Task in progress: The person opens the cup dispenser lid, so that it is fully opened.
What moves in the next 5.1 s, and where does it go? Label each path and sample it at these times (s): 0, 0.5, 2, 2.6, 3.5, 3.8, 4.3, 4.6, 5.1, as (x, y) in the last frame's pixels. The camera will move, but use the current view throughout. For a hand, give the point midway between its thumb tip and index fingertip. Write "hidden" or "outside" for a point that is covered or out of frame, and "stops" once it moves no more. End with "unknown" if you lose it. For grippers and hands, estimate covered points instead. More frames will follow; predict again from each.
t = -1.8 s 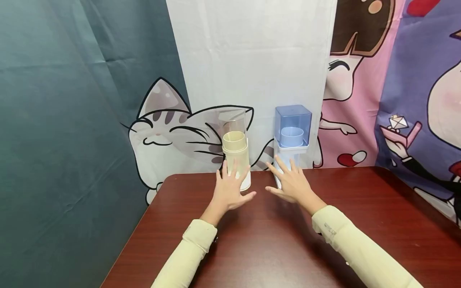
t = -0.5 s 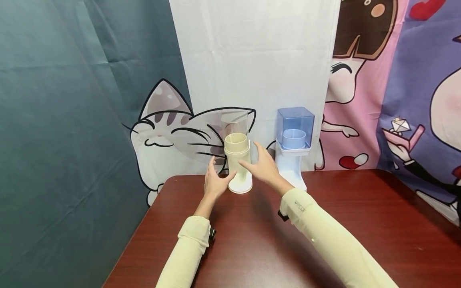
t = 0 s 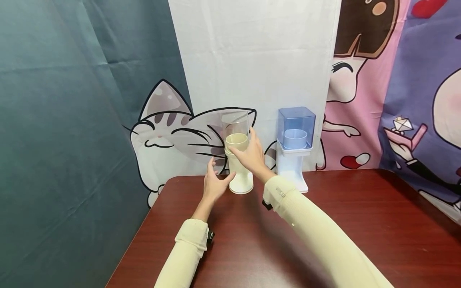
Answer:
cream cup dispenser stand: (239, 164) (239, 164) (237, 166) (237, 171) (244, 194) (248, 208) (260, 226) (264, 229) (267, 230)
clear plastic dispenser lid: (236, 132) (236, 132) (235, 133) (236, 138) (242, 157) (248, 170) (262, 186) (266, 188) (269, 188)
left hand: (223, 164) (218, 165) (214, 169) (215, 170) (222, 174) (229, 185) (249, 208) (251, 211) (253, 211)
right hand: (239, 136) (233, 126) (231, 128) (236, 132) (250, 155) (260, 168) (275, 181) (281, 182) (285, 181)

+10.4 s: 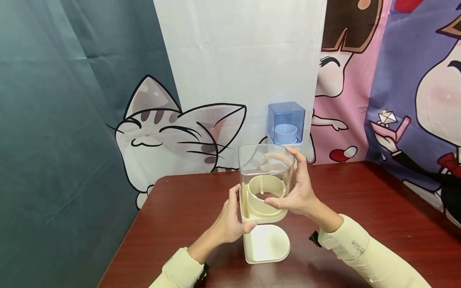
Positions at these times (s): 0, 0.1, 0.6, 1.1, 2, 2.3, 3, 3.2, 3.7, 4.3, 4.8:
clear plastic dispenser lid: (266, 177) (266, 177) (265, 174) (265, 175) (265, 173) (265, 174) (266, 175) (266, 175) (267, 174) (269, 169) (278, 165)
right hand: (275, 174) (275, 174) (274, 164) (275, 164) (277, 160) (277, 163) (278, 168) (277, 168) (278, 172) (281, 161) (291, 157)

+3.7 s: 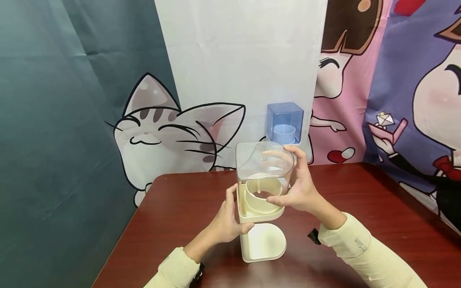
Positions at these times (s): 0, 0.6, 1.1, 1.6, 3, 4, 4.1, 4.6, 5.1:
cream cup dispenser stand: (261, 218) (261, 215) (260, 215) (259, 214) (253, 213) (243, 204) (243, 204) (242, 201) (244, 200)
clear plastic dispenser lid: (264, 175) (267, 170) (276, 166) (281, 162) (291, 166) (291, 166) (291, 165) (289, 169) (291, 173)
left hand: (249, 204) (247, 203) (244, 202) (243, 199) (237, 199) (221, 186) (221, 186) (232, 186) (234, 183)
right hand: (276, 173) (279, 162) (289, 158) (297, 156) (307, 159) (309, 163) (307, 165) (306, 172) (305, 176)

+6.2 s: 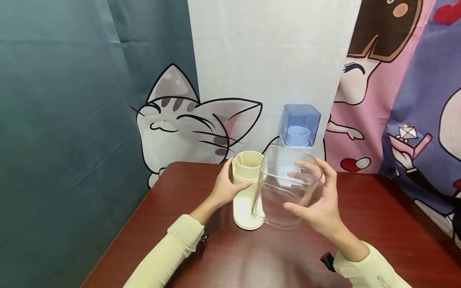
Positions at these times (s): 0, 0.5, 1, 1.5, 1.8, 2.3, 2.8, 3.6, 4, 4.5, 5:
cream cup dispenser stand: (248, 190) (247, 184) (246, 176) (246, 168) (244, 164) (245, 161) (247, 158) stops
clear plastic dispenser lid: (285, 186) (278, 193) (273, 199) (269, 203) (267, 205) (268, 204) (270, 204) (267, 200) (262, 200) (257, 198) (255, 194)
left hand: (241, 169) (240, 165) (239, 159) (239, 151) (238, 147) (239, 144) (240, 143) (240, 142) (241, 139) (241, 141) (240, 143)
right hand: (300, 183) (289, 189) (284, 194) (279, 198) (278, 199) (278, 199) (279, 199) (275, 195) (268, 193) (261, 190) (257, 185)

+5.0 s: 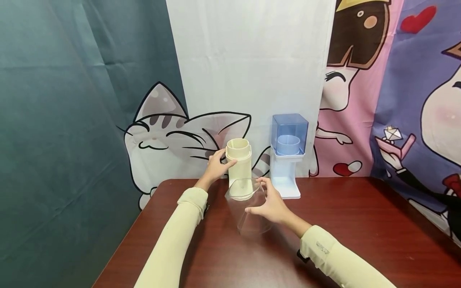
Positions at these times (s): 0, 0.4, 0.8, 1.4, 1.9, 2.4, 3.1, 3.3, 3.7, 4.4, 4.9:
clear plastic dispenser lid: (249, 206) (248, 200) (245, 199) (242, 197) stops
left hand: (231, 154) (231, 154) (231, 154) (231, 153) (231, 154) (231, 154) (229, 155) (228, 156) (226, 159) (226, 163) (232, 164)
right hand: (250, 196) (250, 192) (248, 190) (247, 186) (247, 187) (246, 188) (263, 178) (269, 173) (281, 159) (289, 132) (287, 129)

